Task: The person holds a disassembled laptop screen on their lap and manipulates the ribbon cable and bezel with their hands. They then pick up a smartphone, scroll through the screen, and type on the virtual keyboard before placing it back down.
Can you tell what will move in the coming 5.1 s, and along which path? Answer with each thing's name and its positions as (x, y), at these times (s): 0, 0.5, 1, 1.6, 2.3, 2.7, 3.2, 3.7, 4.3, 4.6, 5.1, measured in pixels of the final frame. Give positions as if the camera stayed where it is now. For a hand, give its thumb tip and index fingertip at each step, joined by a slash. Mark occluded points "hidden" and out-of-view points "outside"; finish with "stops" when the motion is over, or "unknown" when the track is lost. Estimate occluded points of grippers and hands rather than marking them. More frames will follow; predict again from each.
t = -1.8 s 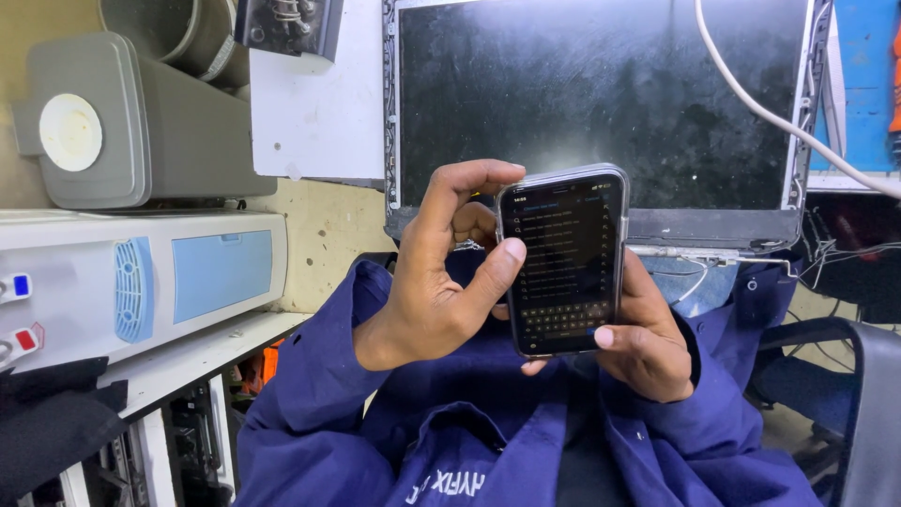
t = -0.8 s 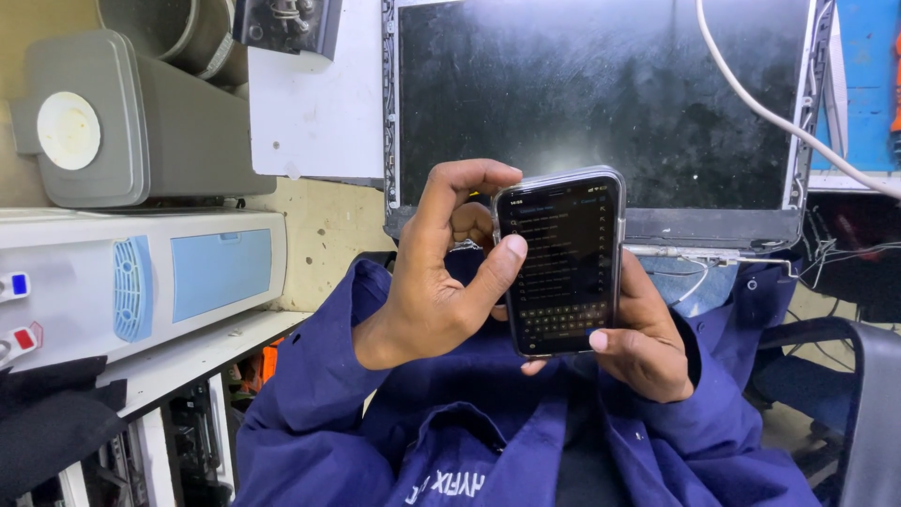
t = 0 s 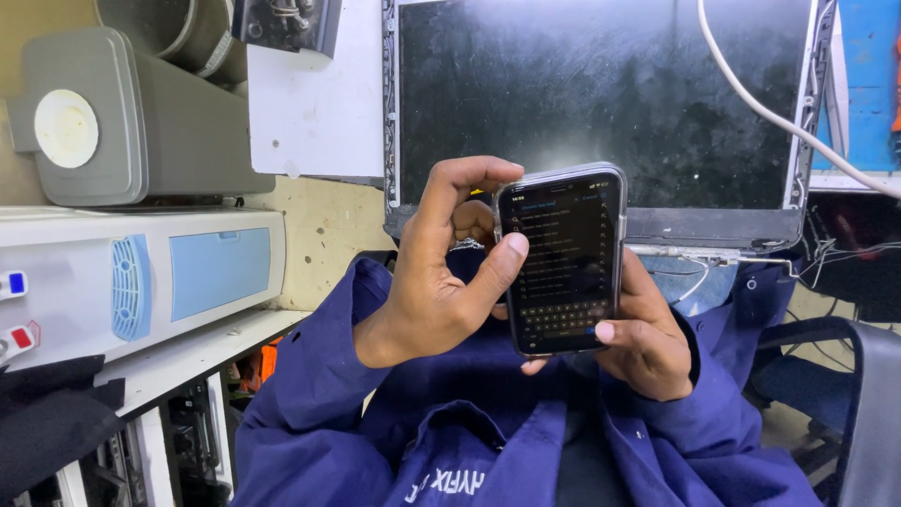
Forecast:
smartphone in clear case: (562, 261) (563, 262) (564, 262) (565, 260) (553, 265) (540, 274) (595, 276) (663, 269) (615, 261) (613, 270) (622, 267)
left hand: (520, 238)/(513, 178) (520, 239)/(514, 179) (519, 240)/(515, 177) (521, 240)/(516, 177) (524, 242)/(506, 187) (523, 241)/(489, 196) (527, 249)/(540, 159) (644, 366)/(627, 193) (566, 324)/(531, 210) (575, 316)/(562, 226) (601, 276)/(595, 221)
right hand: (596, 329)/(572, 243) (596, 330)/(573, 245) (600, 330)/(574, 241) (568, 339)/(577, 250) (563, 346)/(573, 248) (560, 354)/(580, 254) (604, 369)/(616, 243) (631, 401)/(676, 254) (649, 363)/(656, 273) (629, 362)/(655, 256) (613, 351)/(644, 251)

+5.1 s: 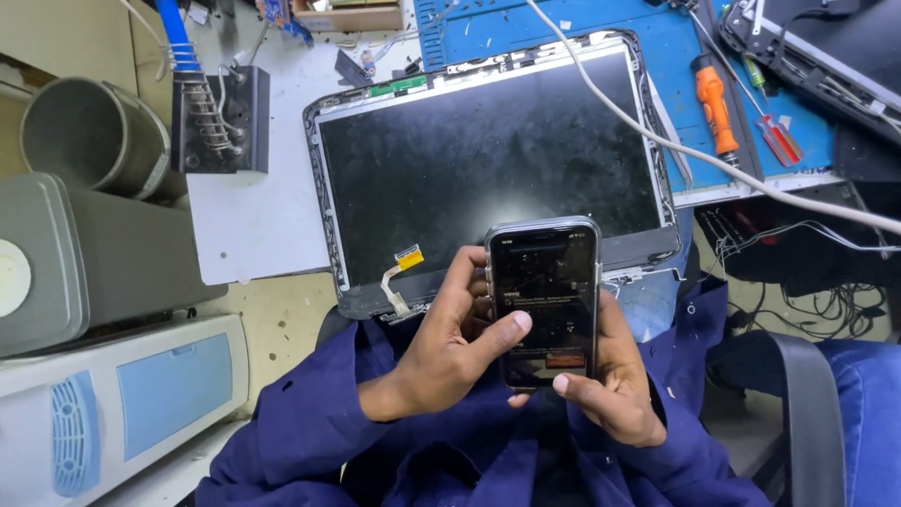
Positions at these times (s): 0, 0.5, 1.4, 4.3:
smartphone in clear case: (545, 304) (541, 299) (518, 317) hidden
left hand: (527, 316)/(514, 273) (518, 330)/(513, 262) (490, 300)/(509, 265) outside
right hand: (556, 375)/(562, 287) (553, 370)/(556, 284) (533, 388)/(538, 301) (542, 405)/(497, 387)

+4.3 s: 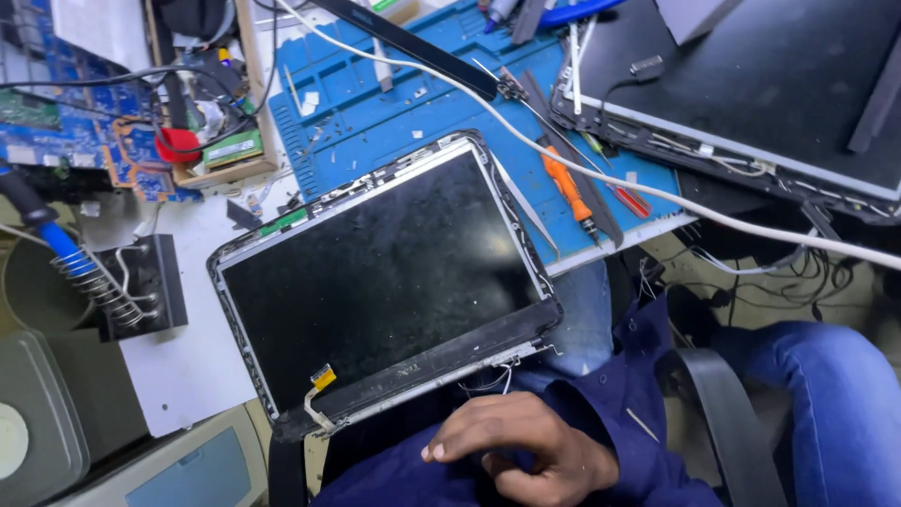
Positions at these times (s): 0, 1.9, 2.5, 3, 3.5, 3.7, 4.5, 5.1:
black L-shaped bezel piece: (405, 44) (405, 44) (405, 44) (405, 44) (405, 44) (405, 44) outside (629, 123)
left hand: (211, 128)/(193, 58) (521, 454)/(521, 442) (506, 353)/(511, 333) (482, 346)/(503, 327) (490, 356)/(515, 328) (489, 357)/(514, 331) (488, 345)/(502, 325) (478, 362)/(506, 324)
right hand: (492, 461)/(442, 459) (608, 400)/(595, 383) (588, 288)/(601, 318) (726, 259)/(699, 264) (880, 147)/outside outside (465, 46)/(495, 17) (872, 271)/(852, 268)

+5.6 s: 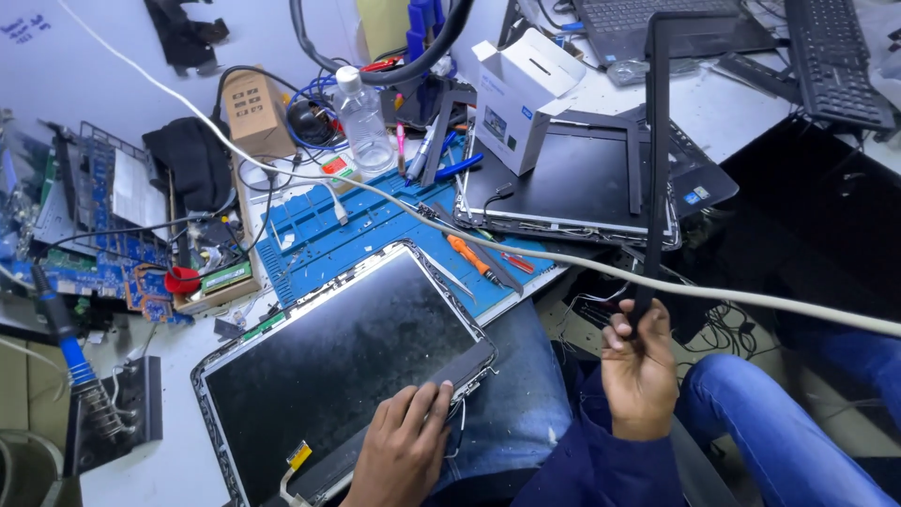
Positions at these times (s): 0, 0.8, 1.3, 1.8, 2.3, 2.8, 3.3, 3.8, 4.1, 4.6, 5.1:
black L-shaped bezel piece: (657, 148) (807, 202) (805, 201) (812, 222) (796, 235) (788, 232) (786, 233) (784, 231) (777, 230) stops
left hand: (447, 430)/(449, 386) (446, 432)/(450, 387) (447, 433)/(449, 386) (447, 436)/(449, 389) (440, 434)/(451, 388) (433, 419)/(447, 388) (440, 431)/(449, 388) (432, 416)/(449, 387) (439, 428)/(450, 386) stops
right hand: (650, 313)/(654, 306) (645, 321)/(640, 305) (657, 324)/(637, 319) (662, 312)/(642, 349) (657, 311)/(642, 354) (654, 312)/(639, 352) stops

